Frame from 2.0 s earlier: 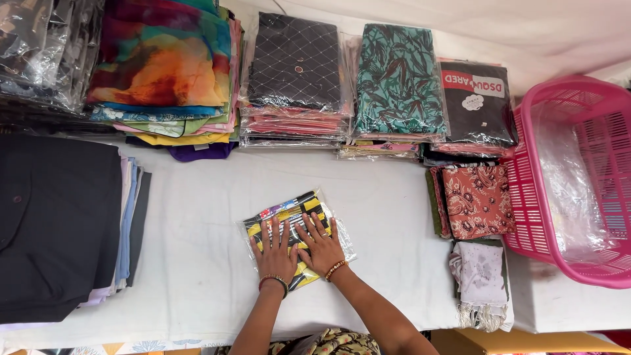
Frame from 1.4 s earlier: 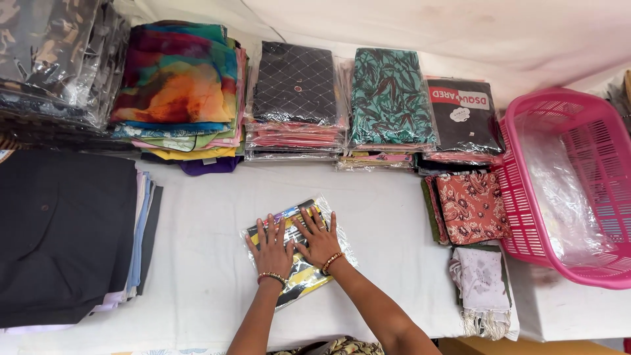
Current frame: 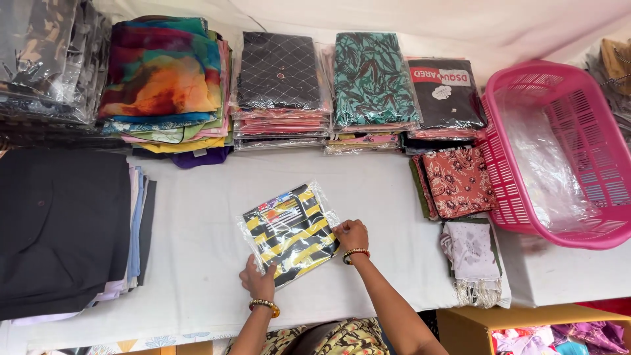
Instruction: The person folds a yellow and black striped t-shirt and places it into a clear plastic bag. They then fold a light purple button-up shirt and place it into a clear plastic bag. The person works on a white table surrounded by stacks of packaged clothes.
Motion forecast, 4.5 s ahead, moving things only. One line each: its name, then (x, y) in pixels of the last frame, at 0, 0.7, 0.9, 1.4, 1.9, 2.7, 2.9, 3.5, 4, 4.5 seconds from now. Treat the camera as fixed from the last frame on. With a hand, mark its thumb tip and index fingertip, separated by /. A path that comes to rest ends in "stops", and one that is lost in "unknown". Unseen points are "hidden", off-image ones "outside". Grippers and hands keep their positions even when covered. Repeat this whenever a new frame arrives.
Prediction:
yellow and black striped t-shirt in clear plastic bag: (291, 235) (295, 236) (295, 238) (293, 237) (294, 242) (297, 81) (290, 74) (296, 67) stops
left hand: (276, 264)/(252, 255) (268, 257)/(253, 249) (264, 255)/(257, 252) (266, 258)/(265, 263) (261, 262)/(259, 257) (248, 103)/(240, 86) (247, 93)/(233, 73) (276, 115)/(267, 92) (309, 268)/(302, 255) (334, 263)/(328, 254)
right hand: (333, 229)/(339, 231) (340, 237)/(346, 227) (337, 239)/(347, 225) (331, 244)/(345, 228) (339, 254)/(349, 244) (348, 111)/(352, 103) (334, 100)/(345, 87) (341, 154)/(348, 136) (377, 249)/(374, 241) (515, 211)/(519, 204)

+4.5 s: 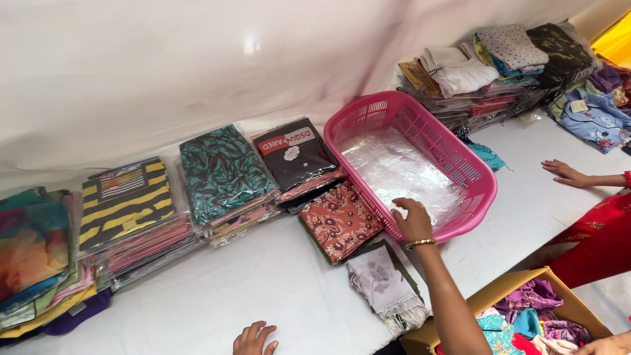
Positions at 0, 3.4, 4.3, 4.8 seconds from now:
light purple button-up shirt: hidden hidden (237, 333) (274, 313)
left hand: (276, 338)/(271, 330) (283, 349)/(284, 332) (242, 347)/(242, 339) (246, 345)/(236, 315)

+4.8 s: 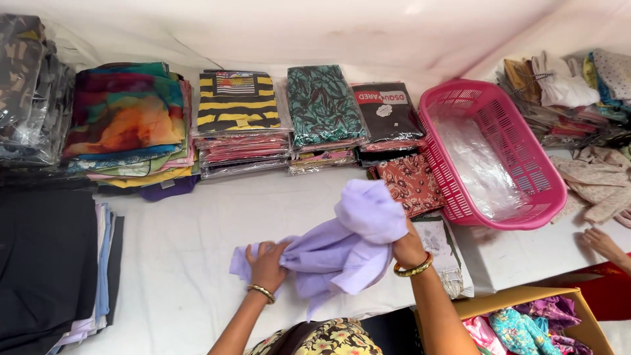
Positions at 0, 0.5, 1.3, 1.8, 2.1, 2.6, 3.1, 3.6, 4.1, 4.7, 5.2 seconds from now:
light purple button-up shirt: (330, 248) (263, 238) (257, 238) (263, 230) (266, 233) (277, 233) (273, 234) (271, 243) (168, 279) (266, 243) (267, 256)
left hand: (292, 269)/(290, 241) (201, 258)/(188, 241) (317, 289)/(307, 252) (251, 272)/(248, 263) (226, 270)/(226, 266) (235, 262)/(236, 258) (297, 267)/(296, 250) (275, 284)/(274, 262) (56, 270)/(48, 259) (331, 167)/(334, 161) (216, 255)/(212, 242)
right hand: (385, 222)/(377, 209) (357, 223)/(366, 202) (344, 257)/(340, 247) (380, 233)/(380, 220) (399, 244)/(392, 239) (316, 297)/(304, 280) (297, 275)/(295, 264) (318, 235)/(313, 230) (277, 293)/(272, 286) (358, 265)/(353, 264) (357, 289)/(357, 282)

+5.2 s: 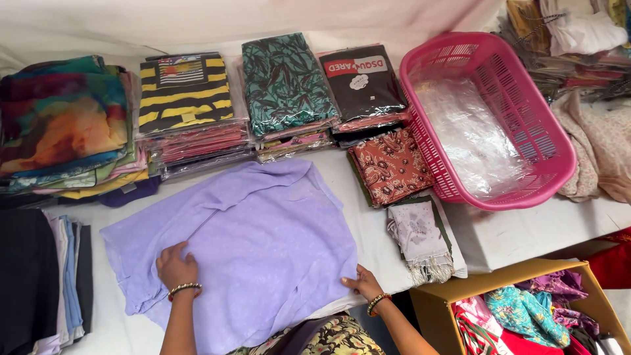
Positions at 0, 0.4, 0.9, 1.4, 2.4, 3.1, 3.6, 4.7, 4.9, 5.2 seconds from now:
light purple button-up shirt: (246, 251) (242, 252) (248, 248) (230, 230) (228, 217) (237, 225) (234, 227) (271, 243) stops
left hand: (193, 256)/(187, 243) (192, 321)/(158, 327) (222, 334)/(221, 338) (147, 280)/(144, 278) (162, 265)/(139, 265) (174, 290)/(165, 292) (157, 311)/(149, 315) (249, 250)/(247, 234) (239, 238)/(232, 214) (251, 261)/(250, 244)
right hand: (343, 279)/(344, 270) (340, 276)/(346, 277) (343, 266)/(357, 265) (336, 190)/(329, 187) (323, 205)/(332, 189) (346, 204)/(351, 206) (338, 227)/(340, 216) (351, 240)/(344, 223) (351, 242)/(348, 216) (353, 236)/(349, 219)

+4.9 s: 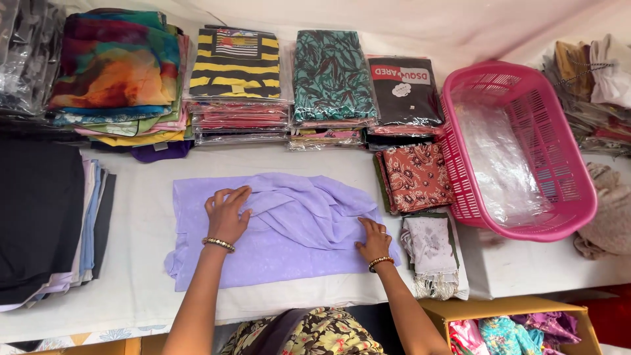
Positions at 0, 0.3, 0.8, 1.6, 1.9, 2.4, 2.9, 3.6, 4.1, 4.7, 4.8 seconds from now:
light purple button-up shirt: (281, 230) (282, 229) (276, 227) (281, 232) (281, 229) (285, 213) (287, 211) (286, 212) (282, 213) (287, 215) (287, 216)
left hand: (252, 216)/(251, 192) (258, 242)/(260, 226) (226, 272)/(218, 266) (277, 250)/(282, 243) (321, 219)/(314, 200) (241, 163)/(240, 157) (233, 225)/(212, 207) (201, 251)/(185, 240) (191, 265)/(179, 246) (227, 247)/(204, 229) (220, 250)/(201, 232)
right hand: (357, 245)/(360, 219) (360, 240)/(360, 223) (373, 239)/(371, 235) (332, 202)/(327, 182) (335, 187)/(340, 162) (348, 178)/(361, 156) (345, 223)/(340, 201) (349, 244)/(346, 226) (348, 248)/(347, 229) (369, 240)/(373, 225) (373, 242)/(372, 233)

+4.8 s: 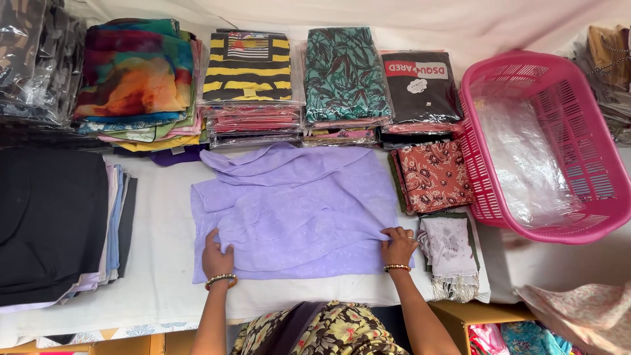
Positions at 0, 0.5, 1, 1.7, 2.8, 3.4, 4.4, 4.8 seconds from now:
light purple button-up shirt: (298, 215) (299, 215) (293, 217) (299, 216) (300, 224) (289, 228) (288, 237) (291, 230)
left hand: (233, 249)/(215, 231) (223, 250)/(206, 231) (229, 202)/(221, 180) (200, 185)/(201, 181) (243, 195)/(254, 179) (265, 242)/(270, 233) (308, 290)/(310, 288) (330, 282)/(333, 274)
right hand: (384, 241)/(384, 231) (383, 233)/(376, 221) (366, 177)/(359, 162) (393, 185)/(387, 175) (367, 251)/(369, 228) (359, 232)/(365, 207) (383, 191)/(399, 182) (358, 248)/(339, 219)

